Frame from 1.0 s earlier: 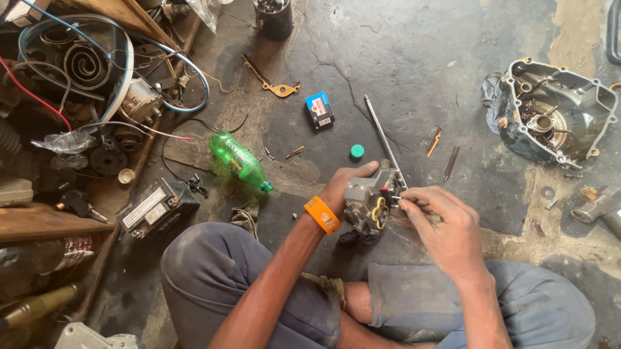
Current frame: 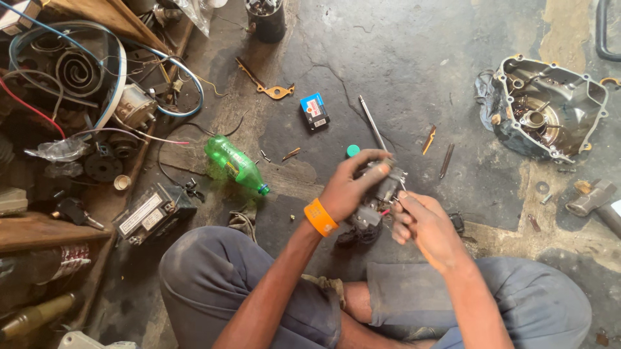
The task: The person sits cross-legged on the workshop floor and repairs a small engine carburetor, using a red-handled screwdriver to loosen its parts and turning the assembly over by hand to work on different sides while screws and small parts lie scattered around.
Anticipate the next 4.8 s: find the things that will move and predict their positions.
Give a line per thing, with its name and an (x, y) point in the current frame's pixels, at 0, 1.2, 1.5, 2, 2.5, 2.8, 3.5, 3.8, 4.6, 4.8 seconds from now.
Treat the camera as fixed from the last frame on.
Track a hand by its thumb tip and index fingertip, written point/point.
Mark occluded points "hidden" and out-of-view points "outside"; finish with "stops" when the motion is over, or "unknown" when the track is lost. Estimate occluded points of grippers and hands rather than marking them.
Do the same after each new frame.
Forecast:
small grey metal carburetor: (375, 199) (368, 202) (359, 198) (359, 195) (363, 201) (364, 201) (360, 198) stops
thin dark metal tweezers: (446, 161) (446, 161) (446, 161) (446, 161) (446, 161) (446, 161) (449, 166) (450, 168) (408, 191) (405, 192)
left hand: (386, 170)/(391, 160) (383, 171)/(386, 160) (371, 164)/(377, 165) (367, 158)/(371, 165) (376, 164)/(375, 163) (384, 174)/(373, 163) (374, 161)/(386, 163) (369, 156)/(388, 164) (365, 156)/(373, 164) (366, 156)/(373, 166)
right hand: (401, 192)/(398, 212) (392, 201)/(389, 213) (383, 207)/(385, 206) (383, 204)/(384, 194) (388, 200)/(387, 216) (386, 200)/(386, 211) (444, 167)/(438, 158) (455, 175)/(449, 159) (412, 194)/(407, 184) (411, 196)/(407, 187)

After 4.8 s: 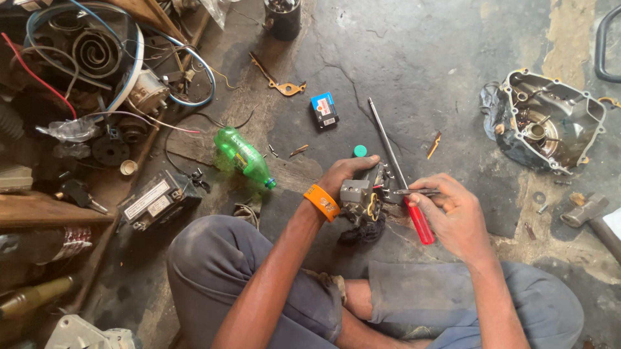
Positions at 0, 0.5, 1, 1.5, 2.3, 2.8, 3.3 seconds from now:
thin dark metal tweezers: (413, 192) (409, 193) (399, 194) (387, 197) (395, 200) (384, 205) hidden
left hand: (374, 157)/(380, 167) (373, 159)/(381, 168) (373, 159)/(379, 168) (371, 158)/(374, 159) (373, 164)/(374, 165) (377, 169)/(377, 172) (365, 156)/(369, 174)
right hand: (416, 198)/(412, 188) (411, 199)/(408, 189) (406, 202)/(406, 189) (396, 199)/(391, 204) (388, 204)/(392, 202) (388, 199)/(382, 216) (386, 199)/(388, 190)

